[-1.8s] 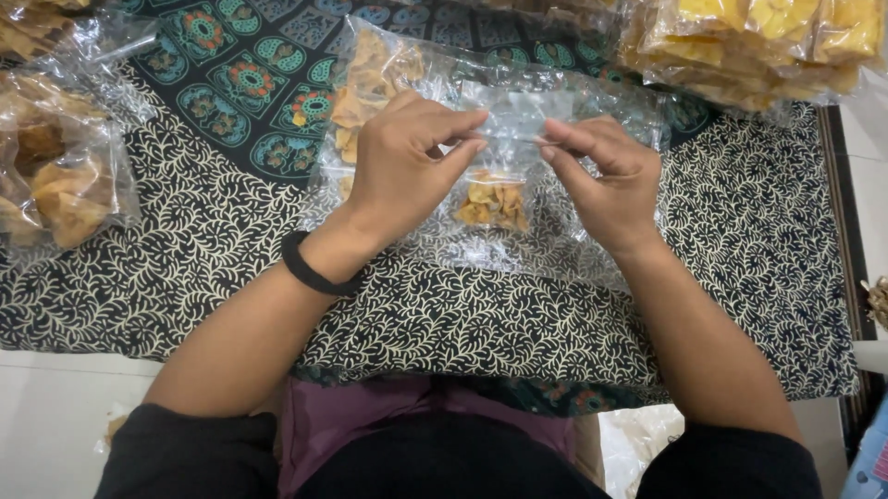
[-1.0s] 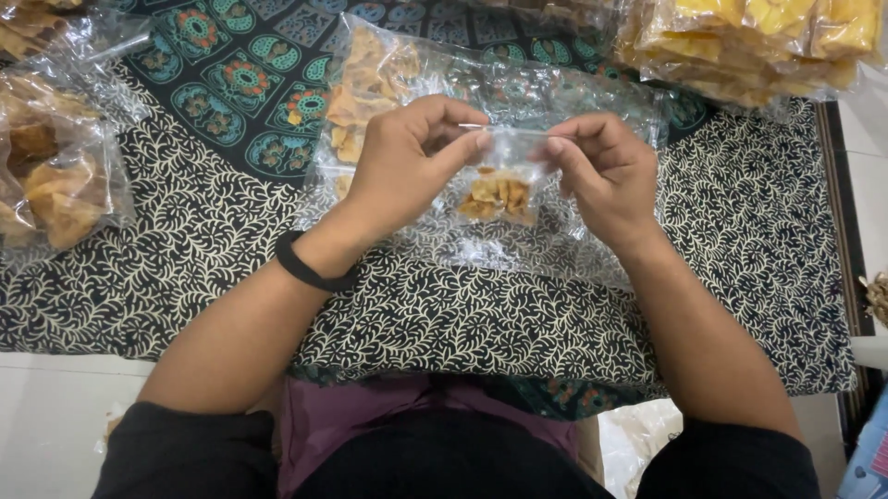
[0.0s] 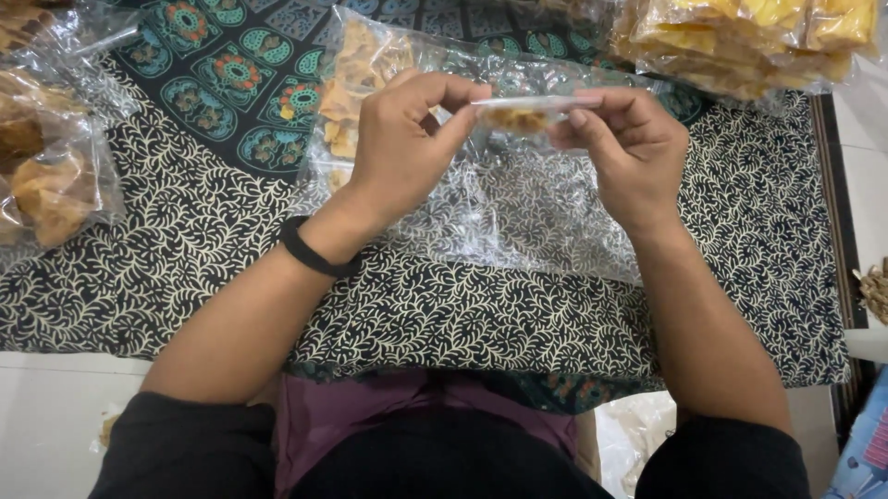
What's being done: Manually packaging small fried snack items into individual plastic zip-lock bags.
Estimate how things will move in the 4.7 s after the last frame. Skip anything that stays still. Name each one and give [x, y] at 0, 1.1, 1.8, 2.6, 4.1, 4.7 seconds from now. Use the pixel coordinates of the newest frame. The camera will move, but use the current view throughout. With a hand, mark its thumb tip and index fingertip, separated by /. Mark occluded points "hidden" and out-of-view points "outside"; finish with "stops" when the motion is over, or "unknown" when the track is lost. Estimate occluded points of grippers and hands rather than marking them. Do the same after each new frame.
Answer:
small zip bag of small fried snack pieces: [520, 115] [513, 151] [525, 169] [523, 173] [669, 153] [601, 183]
left hand: [478, 108]/[487, 100] [476, 165]/[473, 157] [512, 176]/[506, 143] [501, 180]/[499, 166] [447, 119]/[425, 92] [539, 299]/[531, 238]
right hand: [571, 111]/[574, 101] [557, 168]/[555, 166] [556, 174]/[556, 175] [541, 200]/[550, 155] [692, 153]/[695, 153] [637, 186]/[627, 180]

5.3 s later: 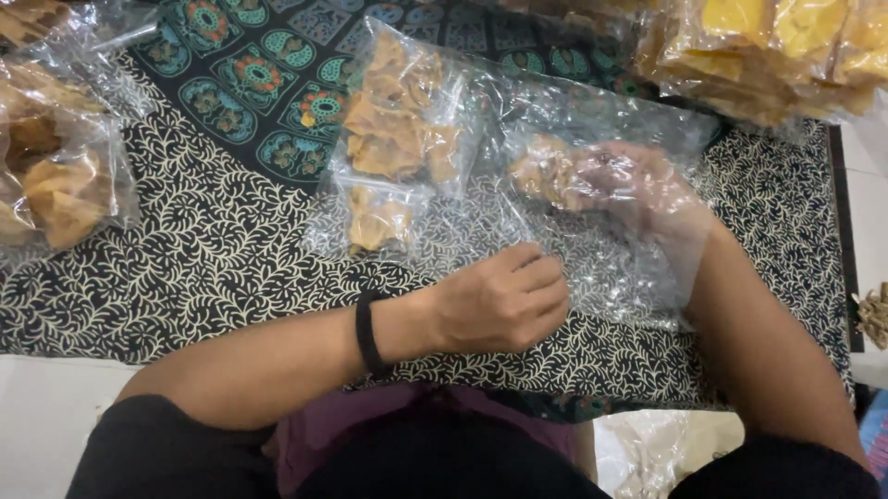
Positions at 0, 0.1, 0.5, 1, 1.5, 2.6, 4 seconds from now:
small zip bag of small fried snack pieces: [548, 171] [538, 155] [507, 112] [511, 114] [500, 110] [484, 97] [487, 100]
left hand: [569, 296]/[549, 299] [566, 301]/[551, 302] [565, 312]/[553, 309] [533, 183]/[507, 119] [502, 175]/[488, 107] [508, 189]/[497, 107] [521, 198]/[507, 112]
right hand: [591, 182]/[580, 171] [576, 164]/[567, 160] [538, 111]/[540, 108] [549, 117]/[546, 102] [539, 153]/[545, 122] [544, 126]/[530, 94] [581, 139]/[566, 128]

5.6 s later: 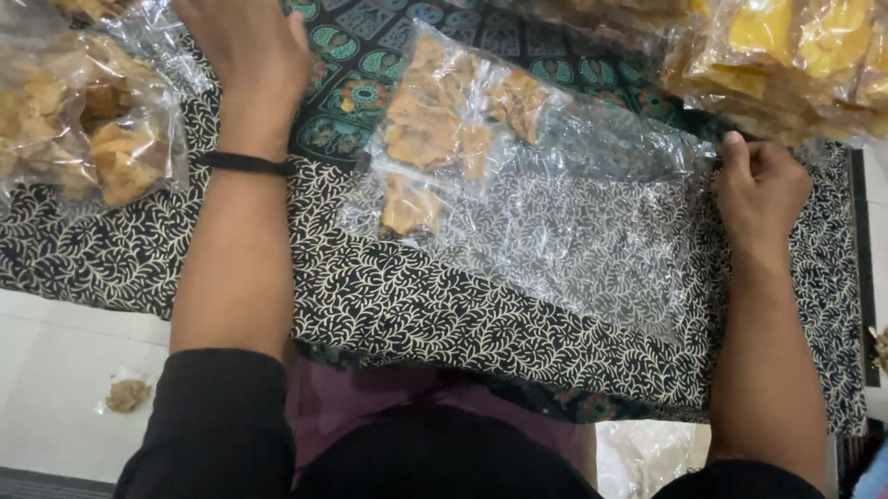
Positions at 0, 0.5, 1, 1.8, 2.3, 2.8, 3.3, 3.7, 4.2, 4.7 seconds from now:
small zip bag of golden fried chips: [111, 11] [95, 16] [459, 53] [549, 190] [548, 196] [566, 173] [575, 162] [575, 131] [564, 133] [565, 132]
left hand: [260, 8]/outside [166, 22]/outside outside [541, 160]/[541, 142] [543, 166]/[548, 157] [551, 152]/[551, 138] [550, 152]/[552, 146] [553, 139]/[546, 144] [537, 132]/[530, 135] [539, 129]/[530, 136]
right hand: [730, 136]/[723, 163] [725, 136]/[718, 163] [721, 123]/[714, 135] [551, 174]/[552, 163] [555, 170]/[552, 155] [582, 163]/[589, 145] [589, 159]/[595, 147] [596, 159]/[590, 161] [573, 172]/[573, 176] [598, 160]/[580, 179]

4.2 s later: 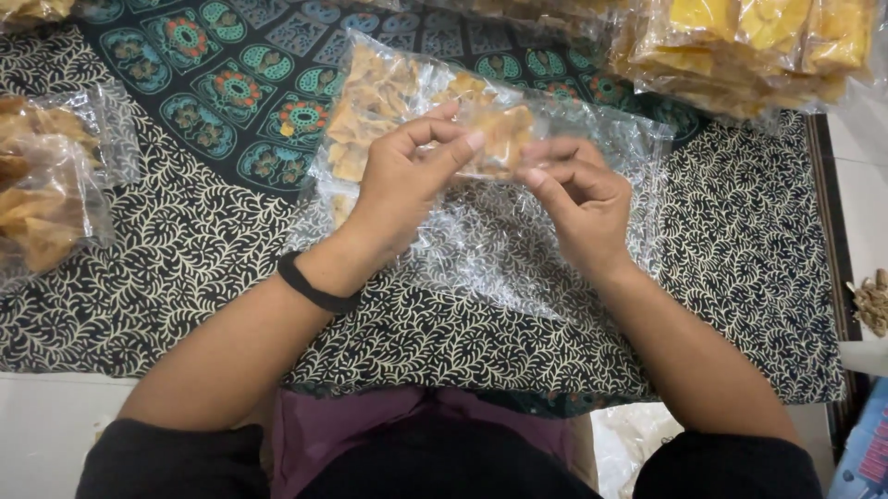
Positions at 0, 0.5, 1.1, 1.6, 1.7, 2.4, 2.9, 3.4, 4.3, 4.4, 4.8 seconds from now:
small zip bag of golden fried chips: [499, 140] [500, 140] [504, 140] [501, 142] [501, 143] [520, 143] [509, 143] [737, 58] [678, 182] [671, 200] [607, 212]
left hand: [478, 138]/[475, 140] [480, 134]/[475, 142] [489, 150]/[480, 140] [480, 146]/[455, 125] [482, 150]/[451, 128] [484, 157]/[493, 132] [479, 142]/[484, 128] [410, 93]/[404, 91] [368, 87]/[356, 83] [368, 87]/[356, 83] [396, 106]/[372, 75]
right hand: [524, 172]/[526, 176] [547, 158]/[532, 178] [549, 145]/[550, 172] [545, 148]/[558, 167] [539, 156]/[553, 169] [554, 148]/[550, 118] [535, 167]/[534, 158] [749, 89]/[776, 93] [702, 201]/[710, 203] [700, 218]/[707, 216] [640, 215]/[638, 211]

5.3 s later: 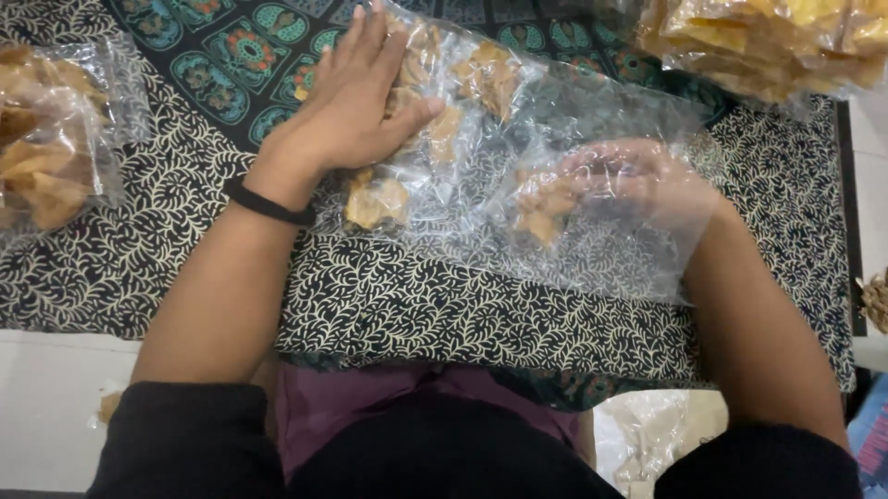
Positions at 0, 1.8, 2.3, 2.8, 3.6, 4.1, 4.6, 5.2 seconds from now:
small zip bag of golden fried chips: [541, 202] [451, 226] stops
small zip bag of yellow fried chips: hidden hidden hidden hidden hidden hidden [41, 114] [315, 32]
left hand: [440, 104]/[405, 25] [492, 167]/[478, 90] [500, 175]/[491, 98] [502, 175]/[482, 102] [499, 174]/[480, 98] [68, 61]/outside [29, 94]/outside outside
right hand: [582, 188]/[562, 181] [485, 205]/[485, 186] [491, 201]/[460, 129] [503, 202]/[467, 161] [618, 153]/[595, 160] [694, 92]/[666, 130] [679, 106]/[658, 120] [757, 31]/[744, 82]

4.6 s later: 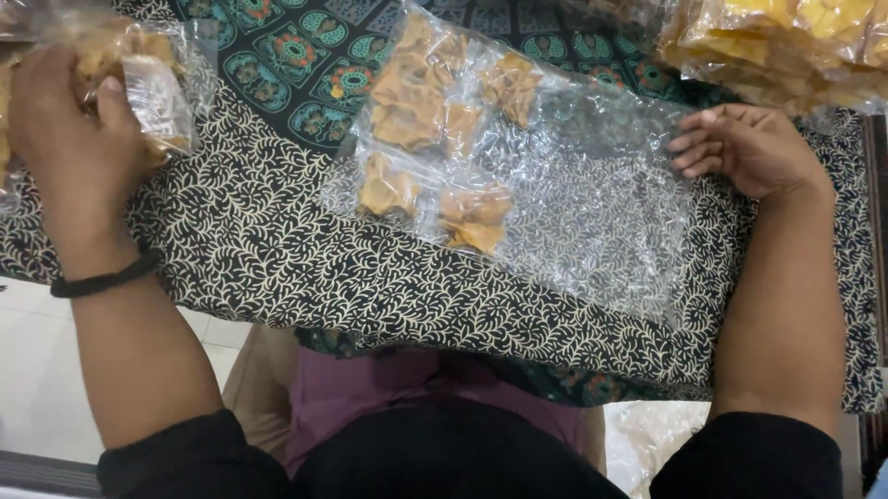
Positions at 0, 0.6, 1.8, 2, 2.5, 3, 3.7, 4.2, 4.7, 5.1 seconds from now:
small zip bag of yellow fried chips: [111, 104] [354, 33] [555, 170] [531, 184] [529, 192] [530, 193] [529, 199] [530, 202] stops
left hand: [103, 86]/[81, 60] outside/[331, 2] [550, 140]/[558, 127] [543, 137]/[545, 113] [531, 127]/[543, 106] [527, 120]/[541, 103] [520, 123]/[543, 96] [503, 127]/[530, 117] [524, 140]/[525, 124] [527, 138]/[530, 106]
right hand: [699, 119]/[677, 132] [775, 45]/[761, 94] [592, 153]/[596, 146] [554, 160]/[567, 143] [547, 150]/[545, 134] [556, 138]/[553, 131] [566, 134]/[562, 113] [576, 140]/[571, 125] [576, 153]/[563, 135] [556, 153]/[555, 128]

